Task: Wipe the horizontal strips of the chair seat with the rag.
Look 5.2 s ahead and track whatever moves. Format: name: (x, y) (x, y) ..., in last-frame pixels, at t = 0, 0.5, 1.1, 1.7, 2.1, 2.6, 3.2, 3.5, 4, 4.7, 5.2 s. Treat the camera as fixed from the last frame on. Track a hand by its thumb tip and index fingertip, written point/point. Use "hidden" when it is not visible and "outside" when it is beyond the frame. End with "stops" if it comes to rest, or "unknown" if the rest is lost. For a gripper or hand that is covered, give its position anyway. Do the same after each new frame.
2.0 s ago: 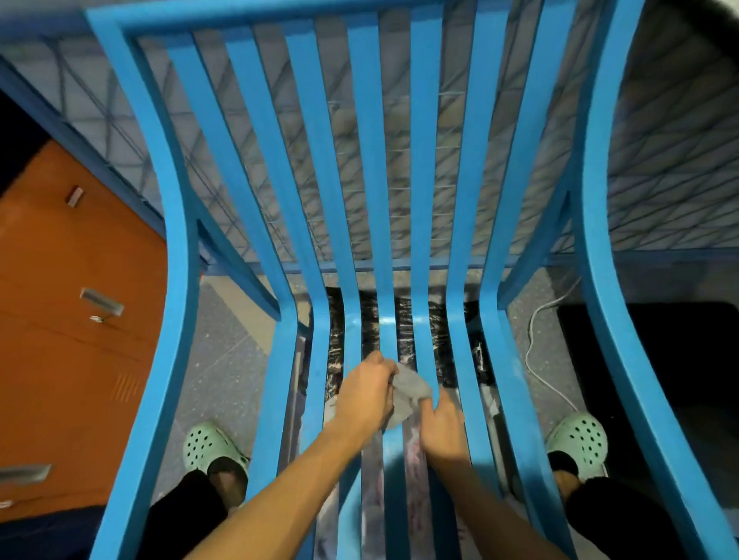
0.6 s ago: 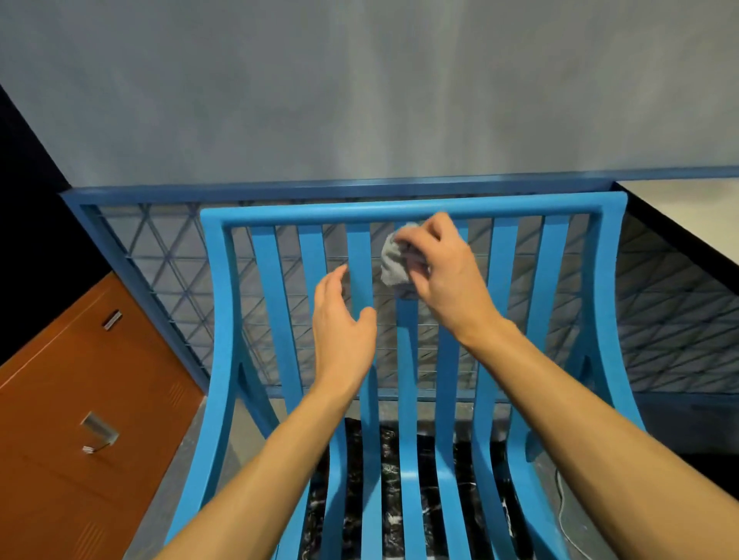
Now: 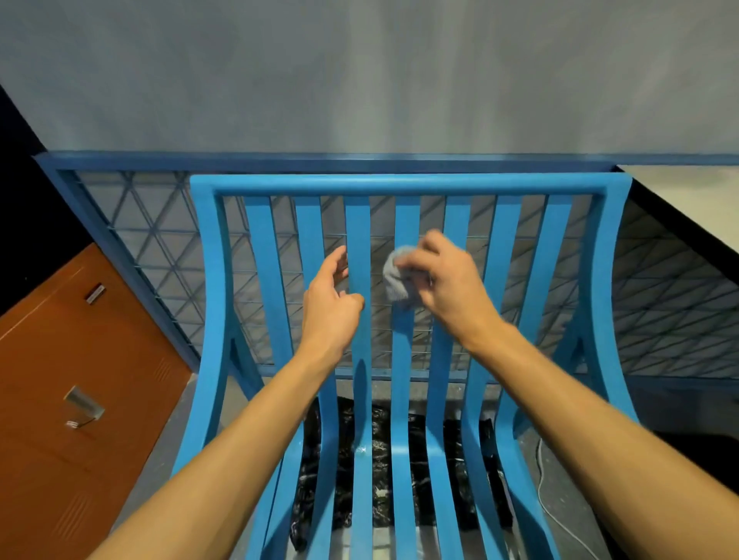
gray rag: (400, 276) (400, 282) (400, 315) (395, 444) (390, 449) (395, 535) outside outside outside outside outside
left hand: (353, 301)/(346, 245) (353, 308)/(350, 248) (357, 303)/(357, 250) (356, 303)/(360, 258) (356, 313)/(351, 261) (362, 528)/(373, 499) outside outside outside outside outside
right hand: (405, 275)/(400, 272) (407, 280)/(399, 270) (406, 312)/(404, 306) (403, 434)/(393, 426) (400, 440)/(389, 434) (403, 518)/(399, 513) outside outside outside outside outside

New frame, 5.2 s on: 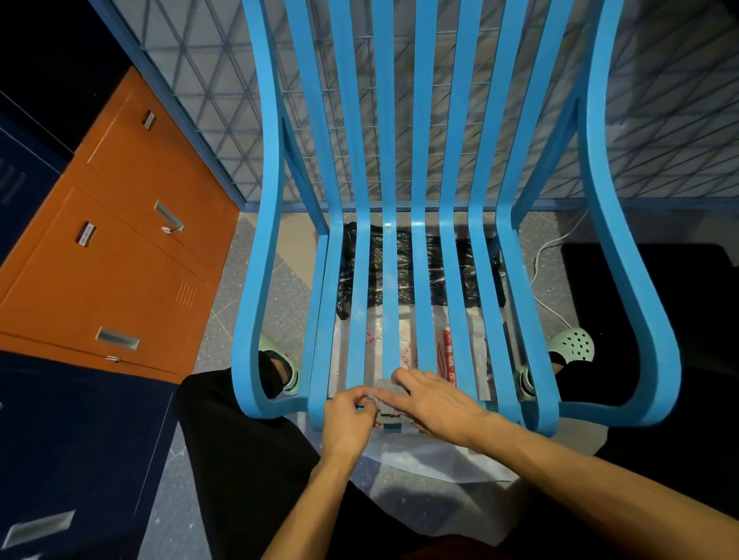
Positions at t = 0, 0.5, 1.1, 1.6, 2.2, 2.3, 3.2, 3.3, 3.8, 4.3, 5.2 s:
gray rag: (390, 406) (385, 361) (392, 410) (387, 376) (389, 377) (390, 376) (389, 340) (391, 359) (386, 293) (394, 347) (386, 244)
left hand: (368, 405)/(383, 400) (366, 396)/(370, 384) (363, 394)/(370, 385) (361, 394)/(365, 378) (381, 387)/(377, 364) (385, 385)/(381, 365) (365, 311)/(380, 316) (368, 311)/(385, 321) (376, 307)/(390, 314) (366, 308)/(385, 312) (379, 315)/(390, 312)
right hand: (411, 402)/(371, 380) (395, 355)/(390, 352) (399, 405)/(385, 406) (395, 397)/(385, 361) (422, 387)/(384, 362) (414, 381)/(380, 358) (398, 350)/(388, 332) (397, 376)/(381, 350) (403, 294)/(385, 280) (401, 365)/(385, 336) (401, 251)/(390, 234)

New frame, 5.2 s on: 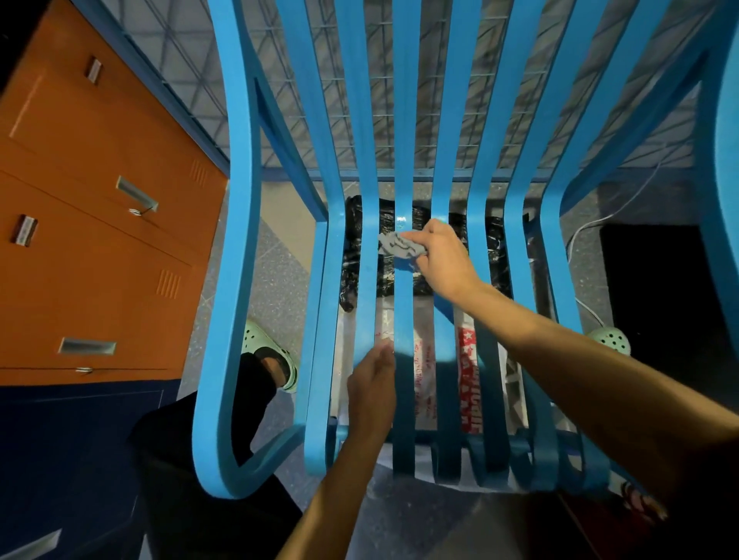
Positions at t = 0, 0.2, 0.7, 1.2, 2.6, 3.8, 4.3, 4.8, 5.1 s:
gray rag: (400, 246) (402, 336) (405, 361) (400, 231) (401, 402) (400, 489) (402, 468) (407, 457) (404, 423)
left hand: (391, 347)/(405, 344) (396, 359)/(402, 352) (386, 353)/(402, 356) (390, 305)/(405, 306) (388, 436)/(401, 436) (367, 441)/(386, 445) (367, 446)/(382, 448) (393, 453)/(397, 427) (401, 433)/(404, 404)
right hand: (419, 256)/(405, 233) (418, 338)/(398, 316) (411, 369)/(397, 350) (423, 231)/(406, 213) (420, 406)/(395, 381) (424, 495)/(402, 487) (423, 479)/(396, 462) (427, 459)/(396, 429) (421, 414)/(395, 386)

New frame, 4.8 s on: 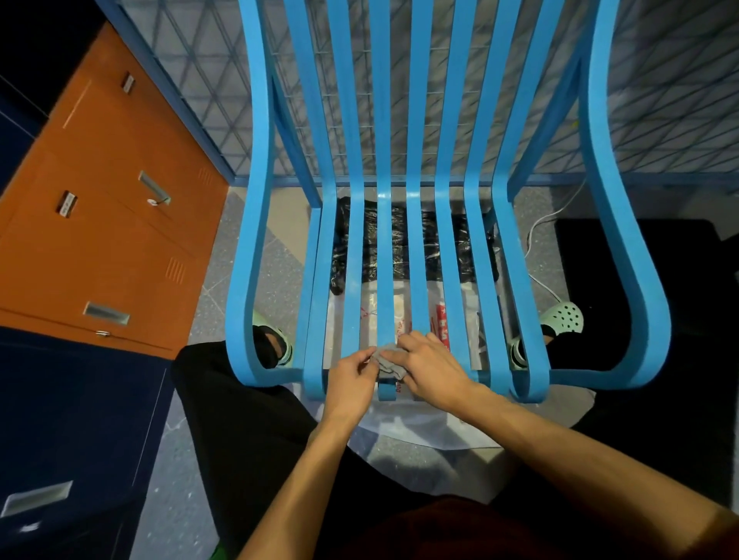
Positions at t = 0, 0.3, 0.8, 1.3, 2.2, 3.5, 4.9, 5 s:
gray rag: (388, 367) (385, 342) (390, 263) (393, 193) (378, 210) (381, 275) (383, 356) (384, 332)
left hand: (377, 358)/(379, 344) (383, 343)/(385, 325) (389, 271)/(379, 250) (390, 240)/(380, 219) (382, 245)/(376, 227) (383, 293)/(380, 266) (352, 344)/(371, 352) (354, 343)/(371, 352)
right hand: (404, 368)/(379, 346) (398, 334)/(378, 314) (397, 263)/(380, 247) (410, 199)/(397, 181) (392, 208)/(380, 200) (397, 278)/(379, 268) (404, 356)/(381, 343) (401, 332)/(382, 320)

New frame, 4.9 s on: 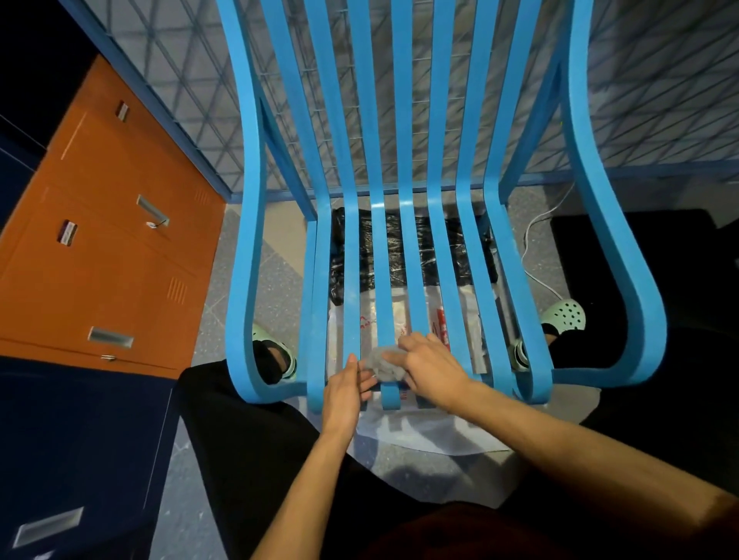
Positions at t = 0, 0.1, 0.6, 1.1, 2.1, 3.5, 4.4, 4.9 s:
gray rag: (385, 365) (384, 340) (390, 396) (388, 314) (374, 106) (365, 107) (378, 194) (381, 245)
left hand: (353, 355)/(372, 362) (355, 354)/(372, 361) (359, 353)/(379, 359) (374, 313)/(383, 311) (355, 120)/(361, 123) (333, 103)/(356, 107) (339, 144)/(359, 150) (375, 233)/(383, 229)
right hand: (405, 364)/(382, 352) (401, 340)/(381, 329) (406, 390)/(378, 382) (399, 317)/(376, 300) (386, 121)/(371, 105) (377, 118)/(362, 99) (389, 196)/(371, 183) (396, 243)/(398, 246)

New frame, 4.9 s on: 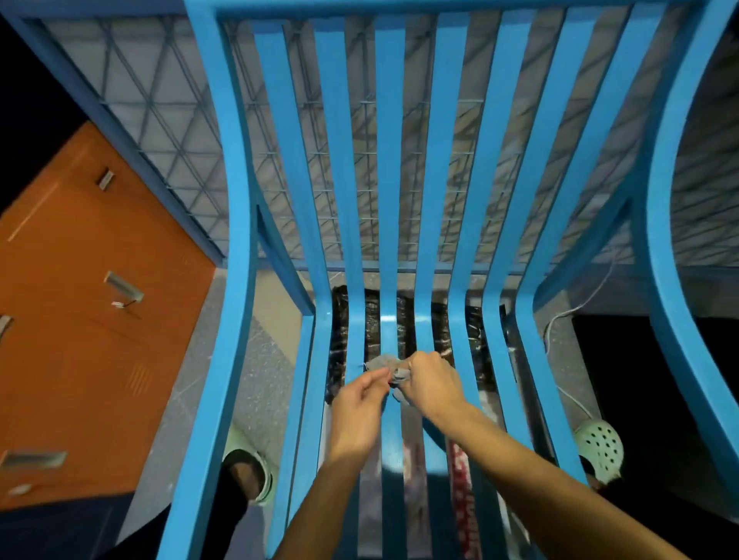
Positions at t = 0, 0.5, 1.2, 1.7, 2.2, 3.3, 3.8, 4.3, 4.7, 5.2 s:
gray rag: (390, 376) outside (345, 520) outside (338, 465) (342, 485) (355, 459) (336, 451) (343, 508) (352, 327)
left hand: (386, 377)/(397, 369) outside outside outside (313, 559)/(325, 527) (301, 476)/(324, 470) (297, 487)/(325, 481) (297, 476)/(327, 471) (300, 479)/(325, 474) (331, 380)/(348, 380)
right hand: (409, 377)/(412, 379) outside/(390, 557) (383, 514)/(360, 510) outside (359, 471)/(341, 447) (354, 488)/(342, 472) (363, 450)/(349, 443) (345, 455)/(343, 447) (347, 523)/(332, 496) (370, 328)/(353, 315)

